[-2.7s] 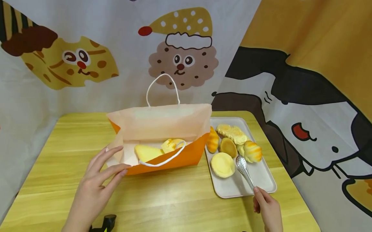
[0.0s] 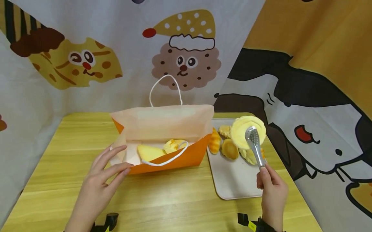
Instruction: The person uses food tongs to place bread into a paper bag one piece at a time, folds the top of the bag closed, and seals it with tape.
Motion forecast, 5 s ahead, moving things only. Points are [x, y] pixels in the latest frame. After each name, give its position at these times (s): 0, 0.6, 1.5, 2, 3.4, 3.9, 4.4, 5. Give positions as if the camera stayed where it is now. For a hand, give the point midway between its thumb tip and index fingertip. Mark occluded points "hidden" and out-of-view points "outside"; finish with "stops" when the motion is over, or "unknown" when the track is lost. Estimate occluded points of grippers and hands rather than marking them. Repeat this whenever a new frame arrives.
metal food tongs: [256, 148] [223, 138] [184, 135] [181, 134] [228, 135] [247, 146] [245, 163] [266, 171]
round pale yellow tart: [248, 132] [206, 122] [165, 128] [157, 146] stops
right hand: [264, 168] [235, 151] [198, 145] [194, 143] [236, 149] [253, 160] [252, 177] [268, 186]

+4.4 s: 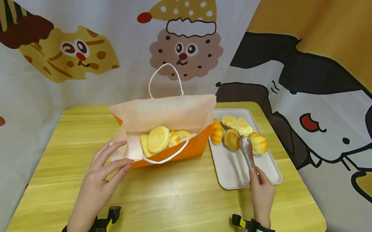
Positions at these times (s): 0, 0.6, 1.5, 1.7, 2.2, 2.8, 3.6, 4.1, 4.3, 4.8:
metal food tongs: [248, 155] [269, 162] [277, 156] [275, 152] [271, 151] [269, 151] [276, 145] [272, 130] [258, 125] [216, 130]
small orange-striped croissant: [259, 143] [259, 143] [259, 143] [259, 143] [266, 140] [265, 141] [272, 132] [259, 109] [240, 103] [191, 112]
right hand: [255, 169] [271, 178] [283, 169] [284, 164] [279, 160] [276, 159] [286, 157] [280, 146] [268, 141] [231, 142]

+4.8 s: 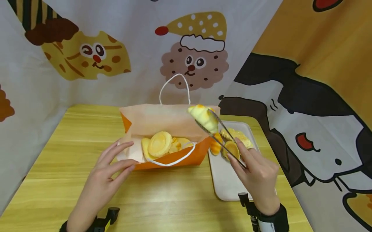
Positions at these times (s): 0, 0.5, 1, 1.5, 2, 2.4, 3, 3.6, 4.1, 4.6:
metal food tongs: [221, 137] [203, 135] [195, 130] [196, 128] [198, 126] [213, 125] [238, 129] [249, 147] [252, 162] [249, 166]
small orange-striped croissant: [203, 118] [185, 126] [179, 135] [185, 143] stops
right hand: [234, 149] [213, 143] [205, 136] [208, 136] [211, 136] [227, 137] [248, 142] [257, 159] [259, 175] [254, 180]

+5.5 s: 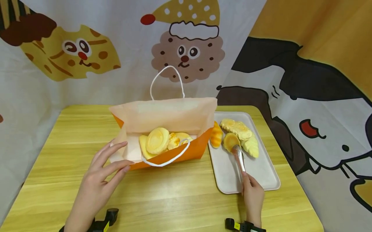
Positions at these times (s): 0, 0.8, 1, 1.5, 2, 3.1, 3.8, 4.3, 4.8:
metal food tongs: [240, 161] [234, 153] [234, 156] [235, 158] [242, 157] [260, 138] [247, 136] [221, 132] [197, 131]
small golden-brown tart: [231, 142] [230, 141] [230, 143] [231, 145] [237, 142] [253, 118] [235, 110] [203, 112] [174, 119]
right hand: [246, 175] [239, 169] [239, 170] [242, 172] [249, 171] [268, 156] [259, 150] [235, 145] [212, 143]

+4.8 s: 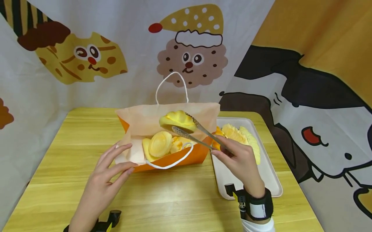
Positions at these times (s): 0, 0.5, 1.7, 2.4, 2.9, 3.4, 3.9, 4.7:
metal food tongs: [200, 134] [179, 133] [174, 132] [184, 128] [211, 128] [235, 135] [237, 148] [249, 159]
small golden-brown tart: [178, 122] [160, 127] [137, 144] stops
right hand: [215, 146] [196, 144] [188, 140] [199, 140] [222, 141] [243, 151] [244, 162] [255, 171]

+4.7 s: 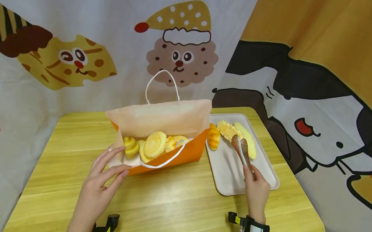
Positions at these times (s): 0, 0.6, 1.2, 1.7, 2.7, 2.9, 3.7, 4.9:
metal food tongs: [244, 155] [249, 155] [245, 148] [239, 147] [244, 150] [246, 150] [257, 144] [238, 137]
long crimped pastry: [230, 132] [230, 132] [230, 132] [231, 131] [233, 132] [235, 132] [242, 122] [192, 110]
right hand: [250, 167] [255, 166] [252, 159] [246, 156] [250, 160] [252, 161] [264, 157] [253, 149]

